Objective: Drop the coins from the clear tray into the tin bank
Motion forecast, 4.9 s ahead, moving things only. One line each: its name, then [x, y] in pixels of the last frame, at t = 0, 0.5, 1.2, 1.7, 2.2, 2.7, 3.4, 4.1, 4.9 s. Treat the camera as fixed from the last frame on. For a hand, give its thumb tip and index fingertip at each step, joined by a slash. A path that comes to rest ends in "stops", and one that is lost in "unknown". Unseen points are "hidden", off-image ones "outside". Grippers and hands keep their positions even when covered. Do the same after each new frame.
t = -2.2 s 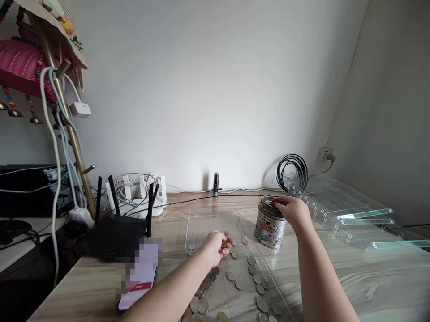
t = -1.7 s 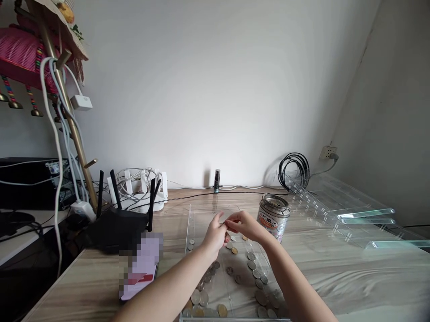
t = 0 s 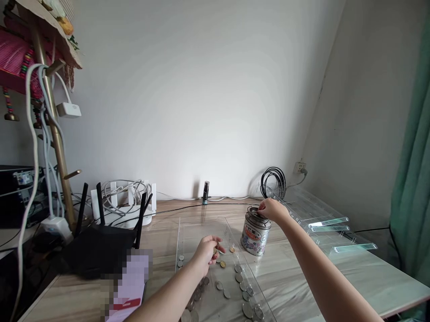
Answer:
handful of coins: [216, 252] [212, 239] [213, 248] [205, 239] [207, 240] [218, 242] [214, 252] [211, 248] [215, 250]
silver coin: hidden hidden hidden hidden hidden [219, 231] [259, 210] hidden hidden
left hand: [217, 244]/[221, 240] [214, 233]/[211, 224] [214, 245]/[217, 237] [202, 235]/[201, 227] [207, 226]/[211, 235] [222, 231]/[223, 241] [223, 245]/[219, 237] [208, 232]/[215, 235] [210, 232]/[220, 239]
right hand: [260, 212]/[259, 213] [214, 227]/[212, 231] [256, 205]/[253, 206] [213, 248]/[211, 244] [254, 204]/[254, 205] [232, 215]/[229, 216] [258, 210]/[258, 211] [219, 245]/[216, 247] [259, 212]/[257, 213]

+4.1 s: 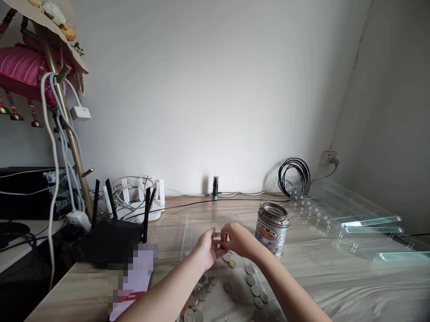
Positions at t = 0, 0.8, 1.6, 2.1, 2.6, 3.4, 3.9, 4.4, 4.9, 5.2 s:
left hand: [215, 229]/[222, 233] [217, 229]/[228, 236] [215, 222]/[221, 225] [218, 230]/[222, 230] [240, 286]/[239, 260] [201, 260]/[204, 265] [200, 251]/[204, 252] [203, 261]/[207, 264] [194, 247]/[198, 248] [192, 243]/[196, 245]
right hand: [227, 244]/[223, 245] [274, 209]/[271, 209] [270, 204]/[270, 208] [268, 207]/[270, 209] [234, 263]/[227, 255] [201, 311]/[202, 289] outside/[188, 313] outside/[184, 321] outside outside

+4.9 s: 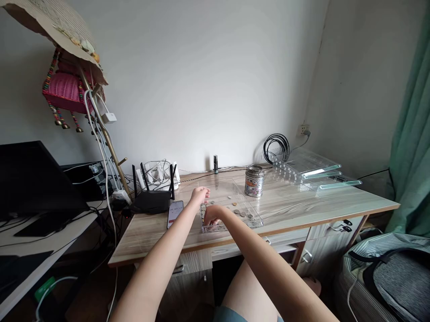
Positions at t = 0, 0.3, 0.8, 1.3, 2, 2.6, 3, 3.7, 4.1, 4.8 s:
handful of mixed coins: [206, 194] [205, 194] [205, 201] [207, 204] [204, 202] [204, 203] [205, 203] [207, 202] [222, 196] [227, 194]
left hand: [209, 190]/[211, 191] [208, 189]/[210, 190] [204, 194]/[208, 193] [205, 198]/[206, 196] [205, 195]/[208, 193] [207, 195]/[209, 192] [207, 195]/[208, 193] [209, 194]/[210, 195] [224, 187]/[228, 194] [231, 190]/[233, 190]
right hand: [205, 231]/[207, 226] [206, 229]/[206, 226] [211, 211]/[212, 211] [218, 205]/[220, 202] [215, 224]/[213, 222] [212, 222]/[210, 218] [211, 223]/[210, 221] [213, 217]/[214, 217] [222, 189]/[222, 194] [256, 166]/[256, 167]

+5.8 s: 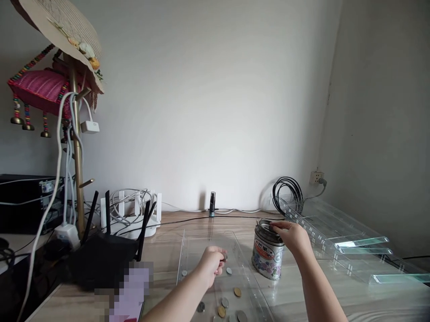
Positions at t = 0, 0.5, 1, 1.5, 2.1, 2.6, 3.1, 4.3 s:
left hand: [225, 258]/[227, 253] [228, 244]/[225, 249] [231, 256]/[227, 255] [220, 253]/[221, 245] [224, 256]/[225, 255] [228, 253]/[230, 256] [222, 253]/[225, 252] [225, 260]/[226, 255]
right hand: [273, 226]/[270, 226] [222, 243]/[220, 249] [271, 223]/[269, 222] [224, 246]/[222, 250] [266, 223]/[266, 226] [267, 223]/[268, 223] [232, 239]/[229, 242] [267, 222]/[268, 223]

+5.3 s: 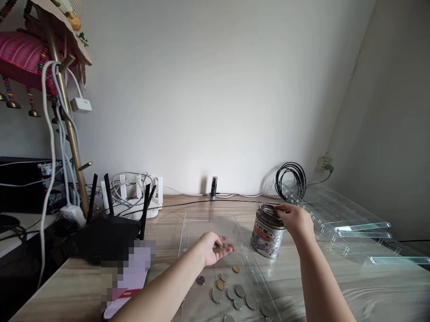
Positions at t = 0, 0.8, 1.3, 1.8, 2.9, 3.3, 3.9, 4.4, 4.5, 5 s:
left hand: [223, 244]/[226, 238] [223, 238]/[228, 232] [223, 237]/[225, 231] [219, 230]/[224, 232] [215, 226]/[226, 232] [223, 233]/[231, 237] [215, 224]/[227, 233] [217, 226]/[229, 233] [217, 226]/[229, 233] [208, 216]/[221, 224]
right hand: [277, 209]/[274, 208] [245, 215]/[241, 217] [259, 205]/[254, 203] [246, 210]/[243, 211] [220, 238]/[222, 241] [269, 206]/[271, 208] [221, 241]/[223, 243] [271, 210]/[269, 211] [270, 211]/[269, 211] [219, 235]/[217, 235]

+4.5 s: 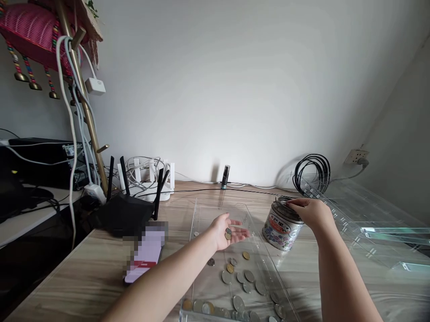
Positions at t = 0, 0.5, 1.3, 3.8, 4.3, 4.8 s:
left hand: [229, 214]/[241, 222] [220, 204]/[233, 213] [219, 204]/[234, 211] [223, 286]/[224, 278] [212, 296]/[219, 284] [212, 280]/[215, 279]
right hand: [288, 204]/[287, 204] [232, 223]/[229, 223] [284, 198]/[281, 198] [225, 316]/[222, 304] [224, 311]/[219, 306] [208, 310]/[208, 308]

